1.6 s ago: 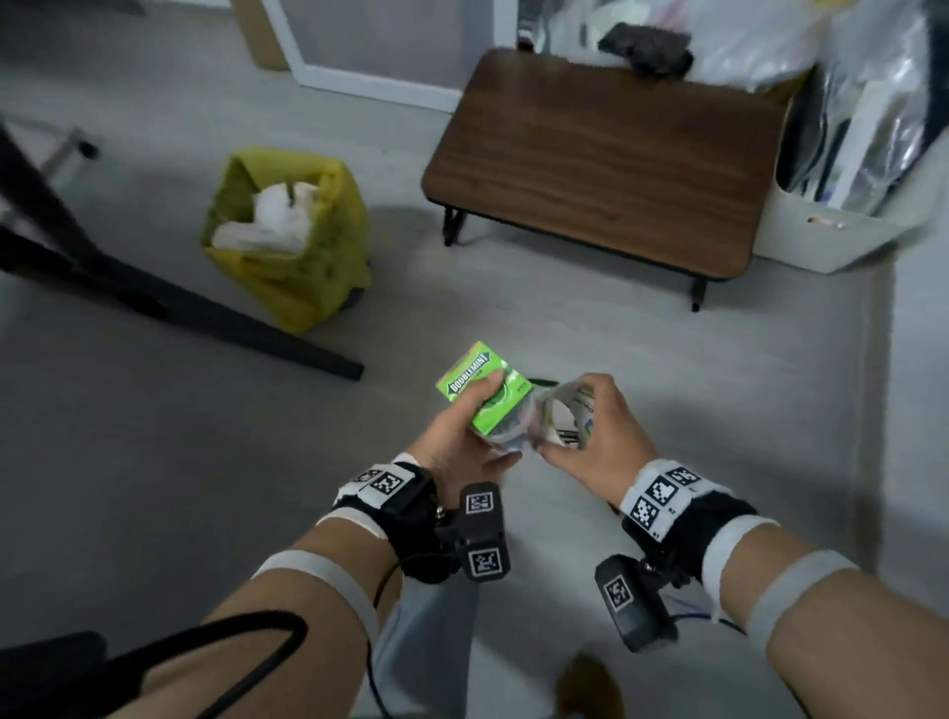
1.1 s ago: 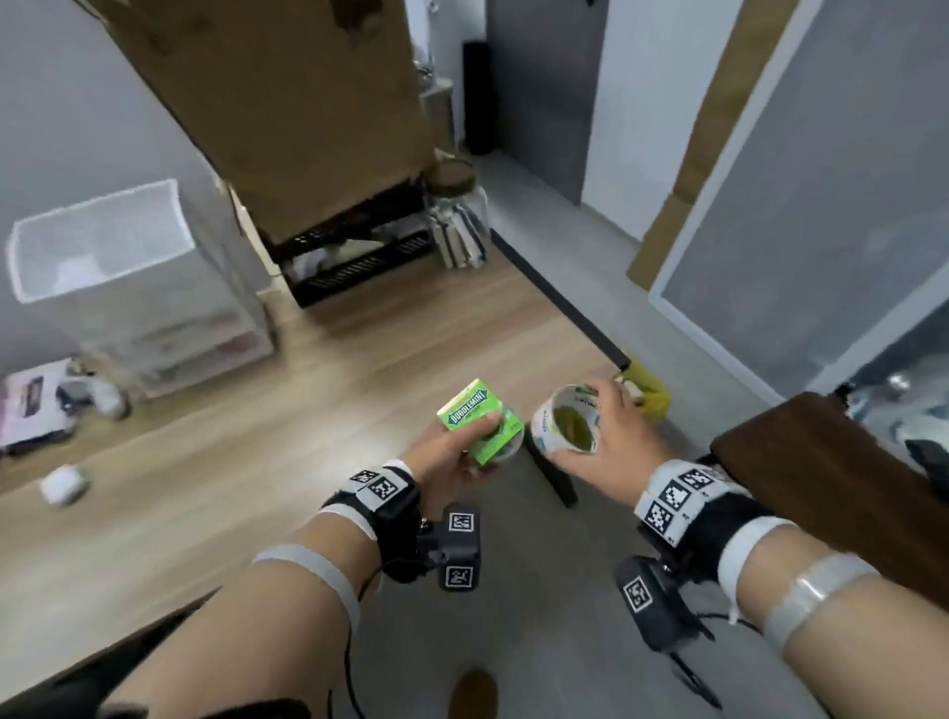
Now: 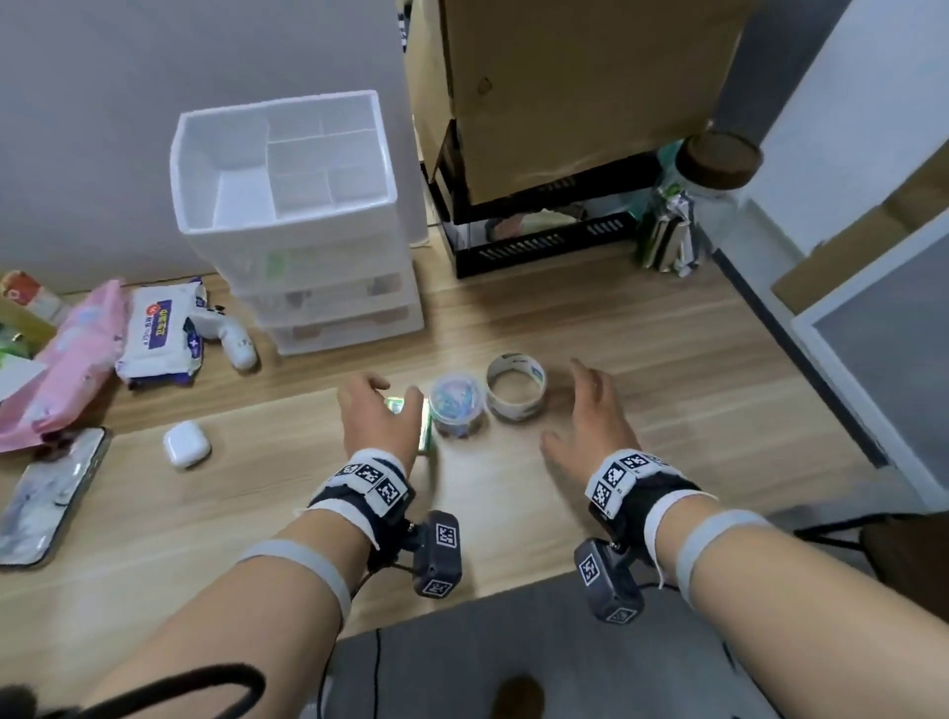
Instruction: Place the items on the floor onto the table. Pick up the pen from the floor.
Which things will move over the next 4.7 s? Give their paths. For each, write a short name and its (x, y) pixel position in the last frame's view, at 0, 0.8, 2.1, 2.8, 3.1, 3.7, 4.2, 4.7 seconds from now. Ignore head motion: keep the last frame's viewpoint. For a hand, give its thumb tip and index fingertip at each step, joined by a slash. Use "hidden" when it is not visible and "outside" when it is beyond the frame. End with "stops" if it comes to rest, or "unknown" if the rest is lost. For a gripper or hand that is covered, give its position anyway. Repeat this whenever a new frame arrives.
bunch of pens: hidden outside outside outside (754, 699) (717, 649) (749, 688) (752, 709)
clear pen with black tip: hidden (723, 649) (723, 649) (723, 649) (723, 649) (699, 625) hidden hidden
left hand: (417, 390)/(392, 386) outside outside outside outside (738, 678)/(732, 665) (774, 705)/(779, 702) outside
right hand: (547, 434)/(574, 364) outside outside outside outside outside outside outside

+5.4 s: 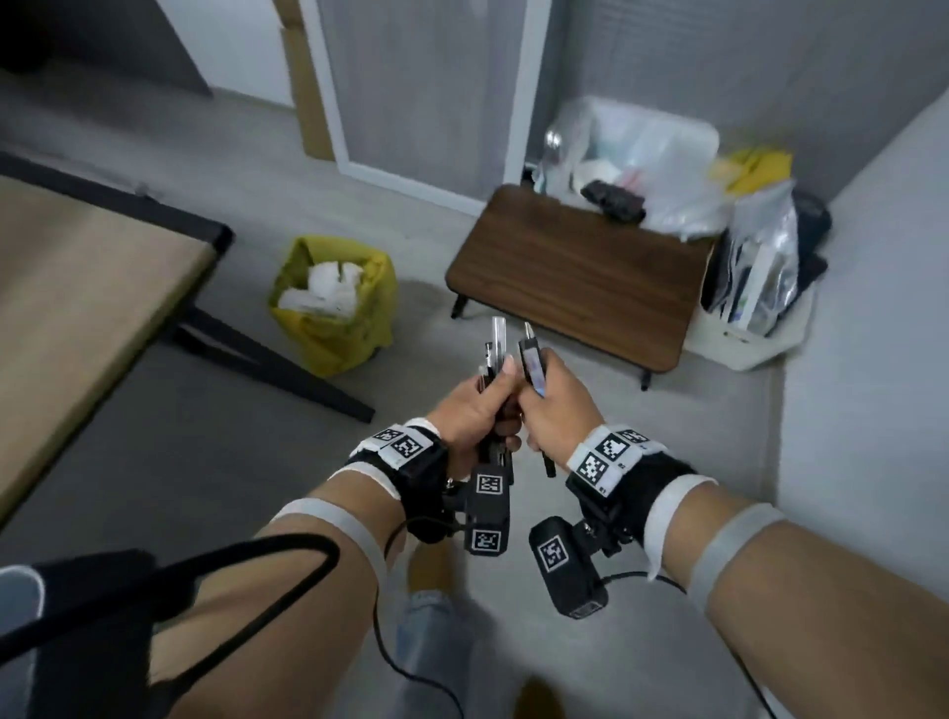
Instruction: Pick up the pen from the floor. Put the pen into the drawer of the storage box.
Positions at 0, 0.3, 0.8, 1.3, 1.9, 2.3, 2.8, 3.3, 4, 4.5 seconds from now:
bunch of pens: (495, 371) outside hidden hidden outside outside outside outside outside outside
left hand: (520, 351)/(526, 402) outside unknown
right hand: (511, 372)/(512, 371) outside unknown

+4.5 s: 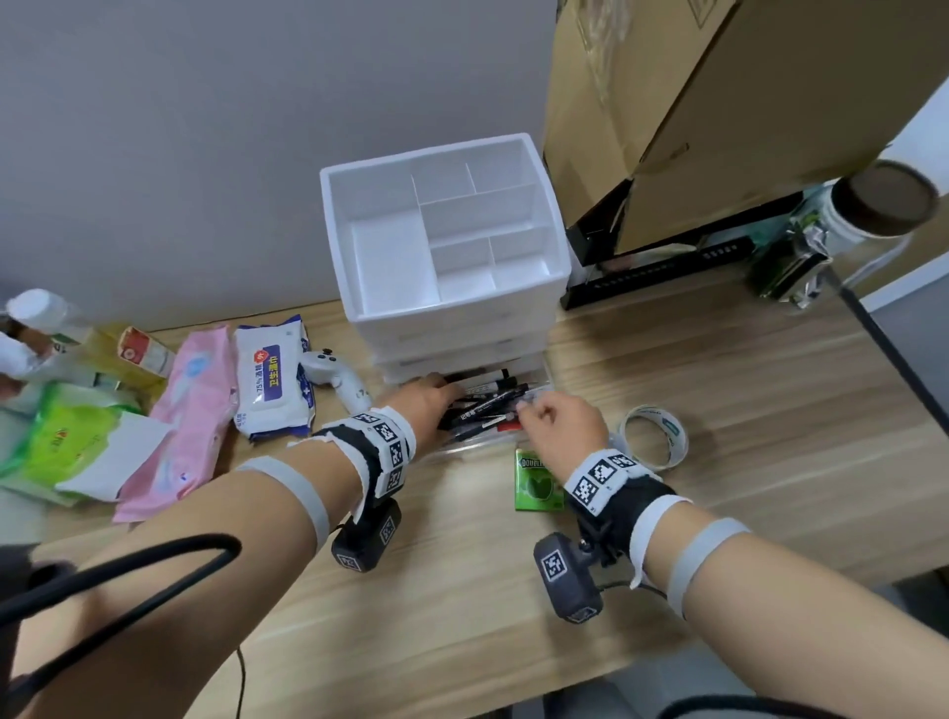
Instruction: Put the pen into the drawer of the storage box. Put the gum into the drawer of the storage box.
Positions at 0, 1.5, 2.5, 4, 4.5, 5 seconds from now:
green gum pack: (537, 480) (537, 480) (537, 480) (487, 388) (443, 376) (429, 380)
bunch of pens: (483, 408) (450, 378) hidden hidden hidden hidden
clear plastic drawer: (482, 415) (468, 381) hidden hidden hidden hidden
clear plastic drawer: (467, 356) (467, 356) (493, 380) (487, 391) stops
left hand: (445, 429)/(463, 385) (408, 344)/(387, 305) (421, 339)/(381, 308) (443, 433)/(425, 436) (398, 402)/(364, 367) (406, 345)/(380, 326)
right hand: (522, 405)/(532, 430) (477, 387)/(473, 394) (500, 393)/(502, 407) (484, 380)/(492, 357) (450, 388)/(461, 364) (456, 371)/(454, 362)

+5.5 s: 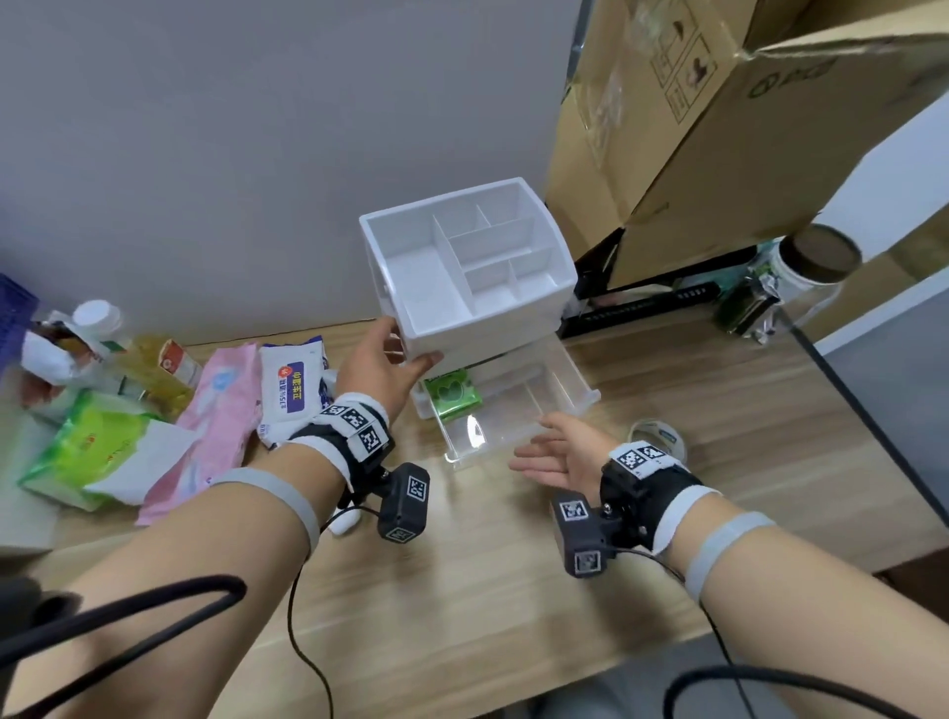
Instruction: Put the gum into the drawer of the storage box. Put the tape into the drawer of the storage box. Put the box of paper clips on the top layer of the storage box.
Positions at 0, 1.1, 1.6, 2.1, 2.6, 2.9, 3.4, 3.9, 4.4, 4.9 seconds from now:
round clear box of paper clips: hidden hidden hidden (606, 465) (606, 465) (606, 465) (606, 465) (606, 465) (591, 464) (488, 258)
roll of tape: (657, 440) (657, 440) (657, 440) (665, 434) (544, 348) (522, 356) (516, 339) hidden hidden hidden
white storage box: (470, 282) (470, 282) (470, 282) (470, 282) (470, 282) (470, 282) (470, 282) (472, 276) (501, 290) (494, 296)
clear plastic drawer: (489, 338) (488, 340) (522, 385) (522, 385) (522, 385) (522, 385) (509, 357) (484, 326) (499, 346) (499, 346)
left hand: (443, 351)/(415, 328) (436, 333)/(403, 312) (446, 342)/(402, 326) (443, 348)/(405, 335) (452, 340)/(410, 328) (437, 313)/(401, 310) (419, 299)/(414, 291) (414, 306)/(413, 281) (432, 310)/(427, 305) (434, 295)/(424, 320)
right hand: (537, 419)/(530, 440) (489, 334)/(480, 347) (558, 445)/(554, 447) (648, 456)/(642, 456) (541, 376)/(556, 362) (514, 401)/(526, 373) (543, 377)/(601, 291) (504, 319)/(564, 283) (578, 479)/(592, 452) (459, 276)/(495, 235)

